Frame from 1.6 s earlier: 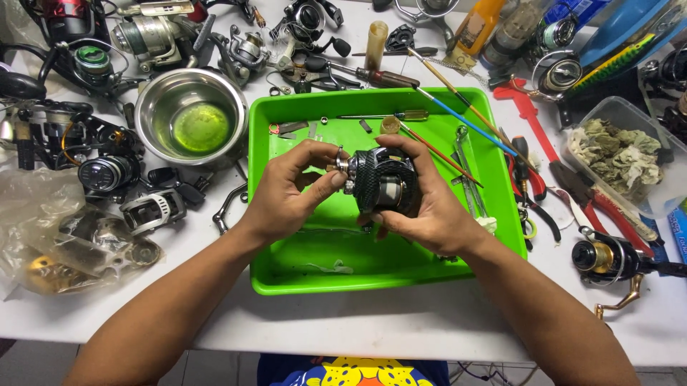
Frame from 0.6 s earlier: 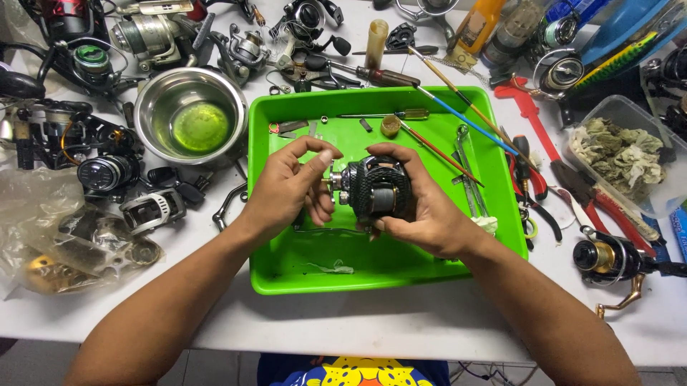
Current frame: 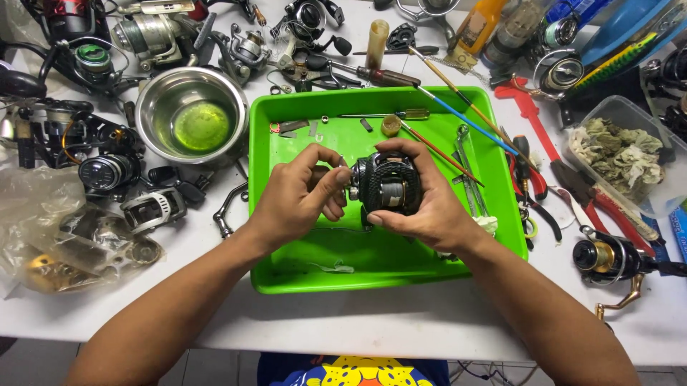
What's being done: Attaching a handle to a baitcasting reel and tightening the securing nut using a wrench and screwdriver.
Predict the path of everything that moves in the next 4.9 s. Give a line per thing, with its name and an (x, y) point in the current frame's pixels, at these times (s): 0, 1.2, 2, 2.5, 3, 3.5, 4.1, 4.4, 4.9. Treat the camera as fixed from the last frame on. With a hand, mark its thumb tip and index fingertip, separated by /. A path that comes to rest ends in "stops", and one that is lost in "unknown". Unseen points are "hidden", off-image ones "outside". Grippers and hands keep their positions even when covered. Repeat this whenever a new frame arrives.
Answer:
black baitcasting reel: (386, 184) (400, 167) (387, 210) (376, 212) (344, 191) (288, 142) (269, 124) (237, 127) (202, 145)
double-knob reel handle: (330, 229) (330, 229) (330, 229) (330, 229) (330, 229) (330, 229) (330, 229) (314, 224) (341, 163)
left hand: (346, 172)/(345, 173) (333, 213)/(331, 202) (371, 240)/(385, 176) (365, 249)/(381, 177) (324, 168)/(353, 158) (238, 112)/(280, 122) (226, 83)/(289, 94) (211, 106)/(247, 86) (163, 131)/(230, 104)
right hand: (373, 221)/(385, 145) (417, 166)/(402, 125) (402, 165)/(362, 159) (396, 166)/(351, 213) (385, 170)/(341, 221) (485, 108)/(462, 123) (392, 165)/(391, 183) (343, 229)/(343, 197) (380, 179)/(381, 175)

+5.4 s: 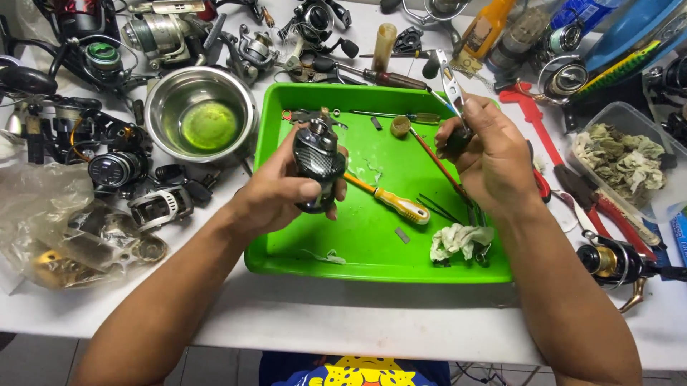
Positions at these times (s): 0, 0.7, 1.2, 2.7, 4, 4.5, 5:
black baitcasting reel: (318, 163) (338, 189) (345, 199) (321, 201) (238, 134) (237, 134) (253, 148)
double-knob reel handle: (451, 89) (398, 122) (372, 162) (344, 175) (203, 95) (202, 95) (223, 112)
left hand: (316, 190)/(326, 134) (344, 225)/(360, 166) (362, 234)/(366, 178) (337, 186)/(339, 176) (219, 109)/(239, 95) (220, 113)/(241, 96) (236, 121)/(261, 106)
right hand: (467, 105)/(465, 104) (400, 173)/(405, 136) (397, 182)/(385, 168) (368, 210)/(345, 185) (320, 158)/(309, 160) (274, 118)/(284, 107) (320, 178)/(317, 174)

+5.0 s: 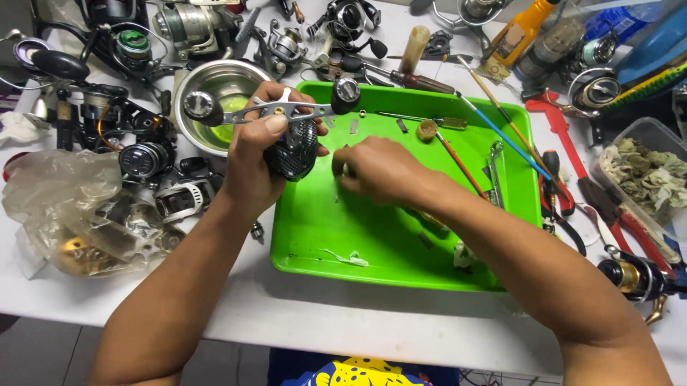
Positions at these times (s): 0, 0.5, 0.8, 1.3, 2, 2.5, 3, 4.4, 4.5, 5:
black baitcasting reel: (292, 147) (276, 133) (282, 139) (290, 142) (285, 140) (305, 152) (316, 163) (378, 208) (374, 207) (369, 209)
double-knob reel handle: (277, 110) (250, 95) (260, 99) (269, 105) (267, 102) (290, 115) (305, 131) (395, 179) (390, 178) (388, 184)
small metal nut: (362, 113) (362, 113) (362, 113) (362, 113) (362, 113) (362, 113) hidden hidden hidden (409, 183)
small red retainer ring: (326, 115) (326, 115) (334, 139) (350, 183) (356, 204) (356, 204) (356, 204) hidden hidden hidden
left hand: (280, 119)/(301, 104) (252, 106)/(278, 95) (264, 112)/(288, 100) (272, 116)/(295, 103) (270, 113)/(291, 99) (294, 127)/(311, 112) (309, 142)/(325, 125) (403, 191)/(401, 185) (397, 191)/(396, 183) (395, 197)/(390, 186)
right hand: (346, 179)/(342, 175) (318, 145)/(314, 141) (348, 192)/(336, 191) (365, 190)/(357, 190) (311, 165)/(314, 161) (359, 210)/(358, 208) (373, 119)/(365, 110) (411, 185)/(415, 175) (413, 187)/(408, 175) (406, 192)/(407, 182)

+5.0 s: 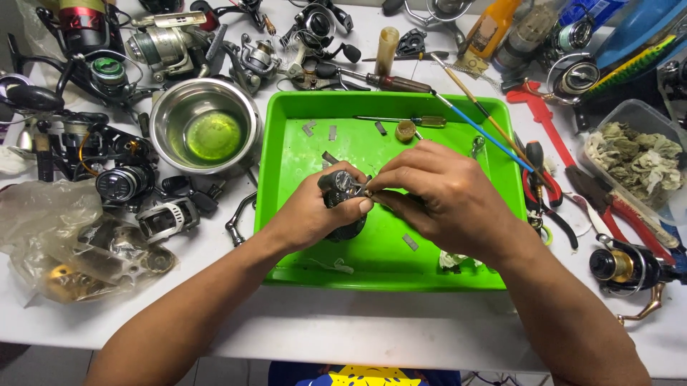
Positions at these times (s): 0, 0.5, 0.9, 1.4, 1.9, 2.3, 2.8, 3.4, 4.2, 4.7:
black baitcasting reel: (345, 216) (343, 213) (343, 212) (343, 214) (344, 217) (341, 211) (336, 204) (339, 207) (348, 220) (345, 224)
double-knob reel handle: (362, 190) (363, 188) (363, 187) (364, 190) (361, 192) (368, 190) (355, 175) (363, 184) (368, 195) (365, 194)
left hand: (368, 202)/(365, 191) (364, 201)/(359, 192) (365, 201)/(358, 201) (366, 202)/(357, 197) (371, 207)/(355, 201) (362, 200)/(362, 189) (347, 189)/(350, 167) (357, 196)/(361, 180) (365, 202)/(359, 200) (361, 196)/(362, 205)
right hand: (371, 199)/(372, 188) (371, 195)/(373, 183) (368, 194)/(370, 182) (366, 195)/(384, 191) (361, 198)/(387, 189) (380, 190)/(388, 171) (418, 162)/(411, 148) (374, 189)/(384, 170) (371, 208)/(399, 196) (366, 209)/(386, 201)

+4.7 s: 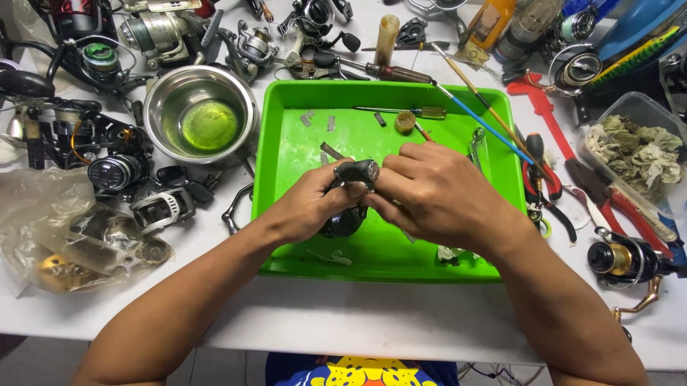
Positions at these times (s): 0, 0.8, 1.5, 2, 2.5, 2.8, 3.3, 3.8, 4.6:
black baitcasting reel: (343, 213) (342, 212) (344, 212) (343, 212) (341, 210) (334, 197) (325, 179) (324, 182) (322, 195)
double-knob reel handle: (364, 183) (363, 181) (366, 182) (366, 183) (362, 176) (358, 165) (339, 137) (338, 139) (328, 149)
small metal nut: hidden hidden hidden (372, 187) (387, 215) (387, 215) hidden hidden hidden
left hand: (360, 185)/(361, 195) (359, 182)/(370, 184) (363, 184)/(368, 190) (359, 184)/(367, 187) (356, 179)/(364, 194) (345, 154)/(352, 175) (308, 121)/(350, 155) (306, 118)/(356, 162) (294, 126)/(359, 177)
right hand: (365, 199)/(386, 190) (364, 199)/(391, 189) (375, 197)/(391, 190) (376, 201)/(395, 194) (375, 199)/(385, 195) (411, 155)/(423, 158) (408, 255)/(402, 235) (388, 260)/(383, 236) (379, 218)/(381, 223)

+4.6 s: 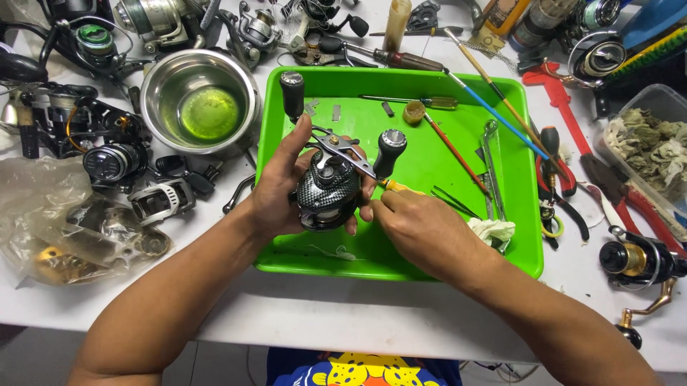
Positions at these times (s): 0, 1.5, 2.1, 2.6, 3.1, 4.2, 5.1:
black baitcasting reel: (327, 190) (333, 187) (341, 196) (356, 213) stops
double-knob reel handle: (335, 142) (342, 146) (358, 164) (384, 189) stops
left hand: (300, 117)/(366, 172) (313, 129)/(367, 160) (332, 154)/(365, 161) (370, 185)/(380, 189) (374, 189)/(372, 192) (374, 189)/(374, 198) (373, 188)/(379, 194)
right hand: (385, 213)/(387, 218) (382, 230)/(373, 227) (377, 225)/(383, 221) (409, 205)/(416, 186) (386, 199)/(394, 186) (386, 204)/(391, 187) (390, 205)/(400, 194)

